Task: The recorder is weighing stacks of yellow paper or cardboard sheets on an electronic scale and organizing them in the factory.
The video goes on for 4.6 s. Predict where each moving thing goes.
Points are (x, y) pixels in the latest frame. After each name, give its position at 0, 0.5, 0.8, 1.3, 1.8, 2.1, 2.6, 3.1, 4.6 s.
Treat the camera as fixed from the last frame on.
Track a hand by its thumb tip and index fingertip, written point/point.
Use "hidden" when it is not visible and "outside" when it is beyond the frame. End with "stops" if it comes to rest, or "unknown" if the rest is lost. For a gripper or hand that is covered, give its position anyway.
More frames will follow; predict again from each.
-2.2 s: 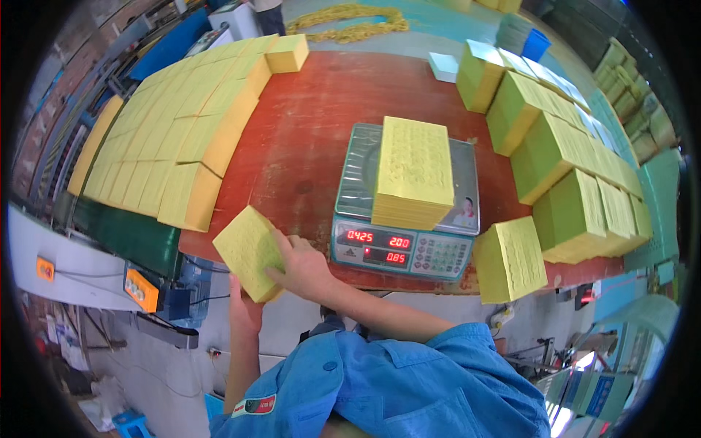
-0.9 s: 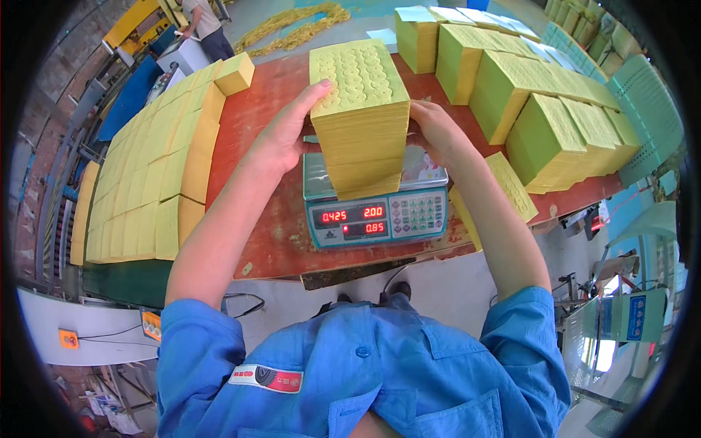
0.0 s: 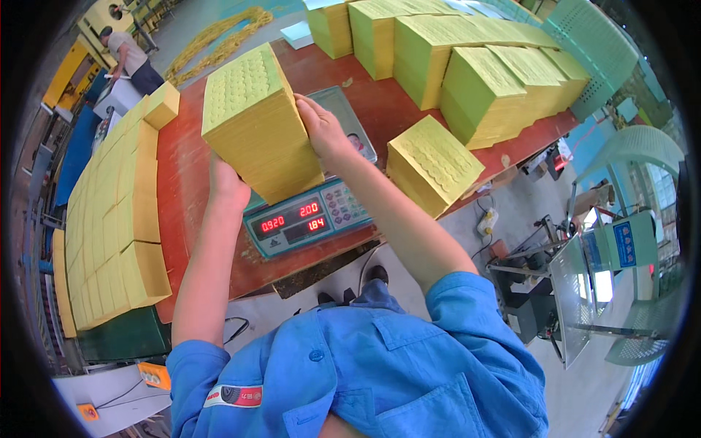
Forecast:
short stack of yellow paper: (161, 105) (161, 105) (161, 105) (161, 105) (161, 105) (161, 105) (161, 105) (161, 105) (175, 111)
left hand: (223, 130)/(235, 120) (193, 156)/(213, 145) (167, 263)/(187, 252) (177, 246)/(200, 234) (200, 227)/(224, 219) (346, 216)/(364, 217) (417, 157)/(426, 162) (330, 234)/(338, 237) (195, 95)/(184, 88)
right hand: (299, 101)/(290, 100) (348, 97)/(340, 90) (396, 178)/(376, 171) (393, 197)/(375, 193) (414, 204)/(399, 198) (488, 148)/(488, 136) (447, 193)/(459, 173) (401, 200)/(381, 189) (226, 258)/(228, 245)

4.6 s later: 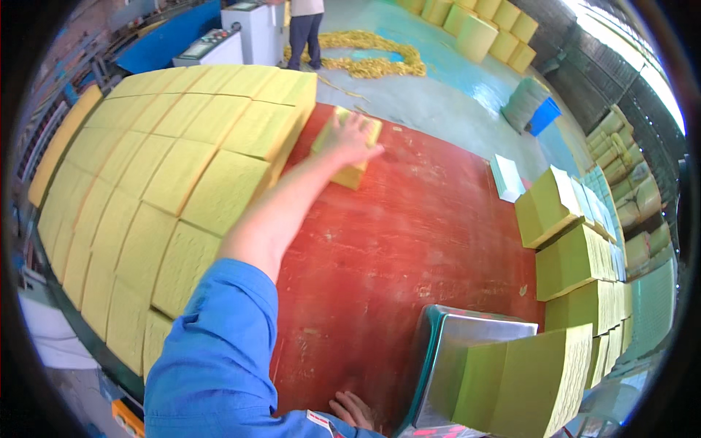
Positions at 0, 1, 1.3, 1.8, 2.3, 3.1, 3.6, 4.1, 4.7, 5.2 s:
short stack of yellow paper: (346, 148) (349, 394) (349, 391) (357, 395) stops
thin bundle of yellow sheets: hidden hidden hidden outside outside outside (590, 365) (578, 370) (574, 372) (574, 385)
left hand: (381, 148)/(369, 119) (337, 420)/(342, 408) (339, 415)/(343, 407) outside outside outside (580, 338)/(566, 339) (563, 343)/(551, 348) (559, 346)/(548, 351) (487, 389)/(467, 401)
right hand: (334, 419)/(340, 402) outside outside outside/(385, 437) outside/(373, 437) outside (604, 363)/(590, 356) (591, 366)/(580, 366) (584, 372)/(583, 356) (586, 395)/(589, 381)

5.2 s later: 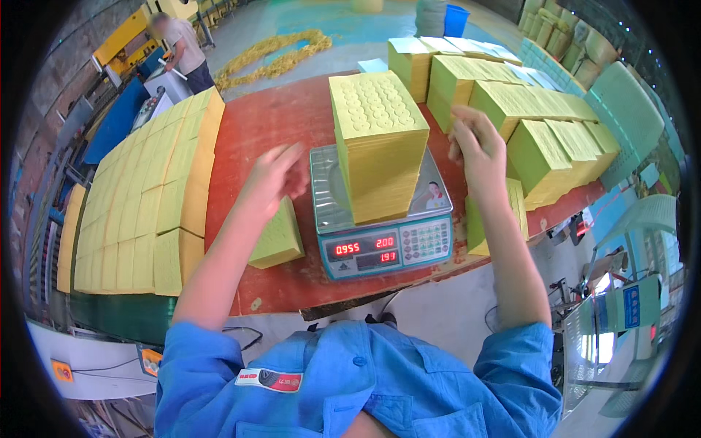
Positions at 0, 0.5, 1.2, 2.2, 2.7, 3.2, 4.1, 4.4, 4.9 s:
thick stack of embossed yellow paper: (380, 142) (380, 142) (380, 142) (412, 144) (427, 144) (363, 68) (386, 80) (381, 76) (384, 71)
stack of embossed yellow paper: (380, 203) (380, 203) (380, 203) (396, 211) (441, 225) (383, 109) (388, 120) (383, 114) (386, 110)
left hand: (300, 145)/(300, 164) (226, 275)/(233, 283) (246, 263)/(259, 268) (401, 100)/(411, 122) (406, 95)/(429, 118) (334, 52)/(345, 61) (375, 61)/(372, 78) (373, 61)/(368, 75) (373, 62)/(374, 77)
right hand: (458, 125)/(452, 116) (442, 249)/(435, 242) (450, 247)/(443, 243) (443, 222)/(433, 218) (472, 213)/(456, 214) (404, 87)/(392, 97) (404, 117)/(400, 114) (402, 112)/(399, 109) (409, 52)/(408, 51)

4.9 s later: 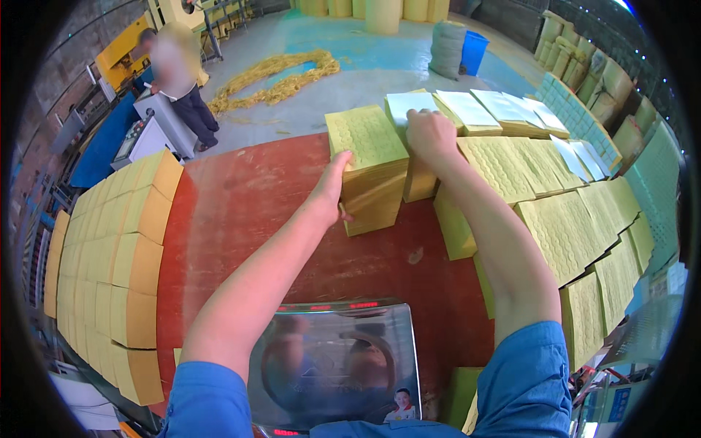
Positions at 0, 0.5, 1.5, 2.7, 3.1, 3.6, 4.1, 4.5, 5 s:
thick stack of embossed yellow paper: (368, 166) (377, 150) (375, 155) stops
stack of embossed yellow paper: (370, 215) (378, 197) hidden hidden hidden hidden hidden hidden hidden
medium stack of yellow paper: (463, 399) (463, 399) (479, 395) (470, 406) stops
short stack of yellow paper: (213, 392) (213, 392) (213, 392) (213, 392) (226, 429) (220, 435) outside (228, 428) (164, 410)
teal electronic scale: (334, 374) (334, 374) (334, 374) (334, 374) (334, 374) (334, 374) (334, 374) (342, 351) (277, 378)
left hand: (351, 149)/(356, 164) (367, 129)/(365, 147) (194, 305)/(212, 287) (194, 337)/(182, 317) (208, 392)/(205, 375) (199, 433)/(204, 416) (202, 433)/(217, 415) (204, 427)/(212, 412) (162, 414)/(148, 396)
right hand: (414, 124)/(414, 121) (439, 119)/(432, 117) (503, 388)/(504, 374) outside outside/(261, 433) outside/(246, 436) outside (403, 324)/(422, 317) (321, 341)/(350, 330)

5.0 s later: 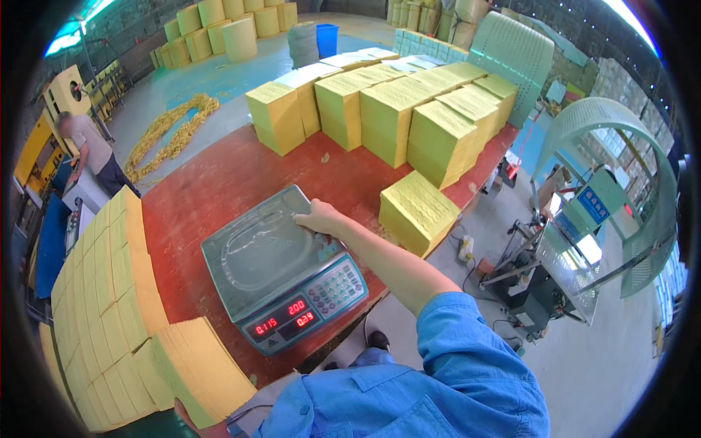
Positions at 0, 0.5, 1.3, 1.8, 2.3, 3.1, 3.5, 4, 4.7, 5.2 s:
medium stack of yellow paper: (418, 212) (418, 212) (423, 208) (433, 203) hidden hidden hidden hidden hidden hidden
short stack of yellow paper: (203, 372) (265, 302) (340, 191) (368, 172) hidden hidden hidden hidden hidden hidden
teal electronic scale: (283, 268) (299, 252) (299, 252) (299, 252) hidden hidden hidden hidden hidden hidden
left hand: (206, 394)/(185, 383) (241, 364)/(236, 338) (326, 201)/(328, 202) (379, 217)/(362, 193) (519, 368)/(521, 369) (619, 384)/(618, 385) unknown
right hand: (299, 219)/(315, 212) (339, 212)/(347, 182) (435, 216)/(433, 188) (467, 290)/(463, 282) (503, 406)/(502, 402) (596, 416)/(596, 412) (615, 391)/(613, 389) (643, 333)/(642, 331) (653, 269)/(651, 268) (643, 227)/(642, 226)

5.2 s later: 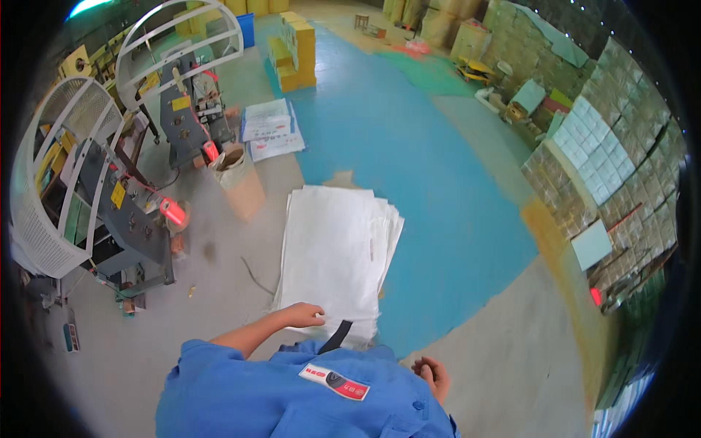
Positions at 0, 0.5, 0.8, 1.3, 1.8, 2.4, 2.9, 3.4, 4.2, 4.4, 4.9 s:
left hand: (320, 320)/(317, 312) (350, 255)/(344, 259) (355, 251)/(355, 262) (364, 144)/(361, 150) (342, 108)/(338, 115) (290, 59)/(285, 63) (242, 44)/(241, 47) (205, 45)/(204, 48) (154, 69)/(154, 71) (139, 73)/(139, 76) (126, 88)/(123, 91)
right hand: (425, 367)/(423, 359) (490, 204)/(485, 202) (456, 134)/(451, 132) (424, 97)/(420, 98) (362, 50)/(359, 50) (314, 42)/(313, 44) (263, 30)/(262, 33) (226, 37)/(225, 38) (163, 60)/(161, 63) (148, 70)/(146, 74) (116, 98)/(116, 102)

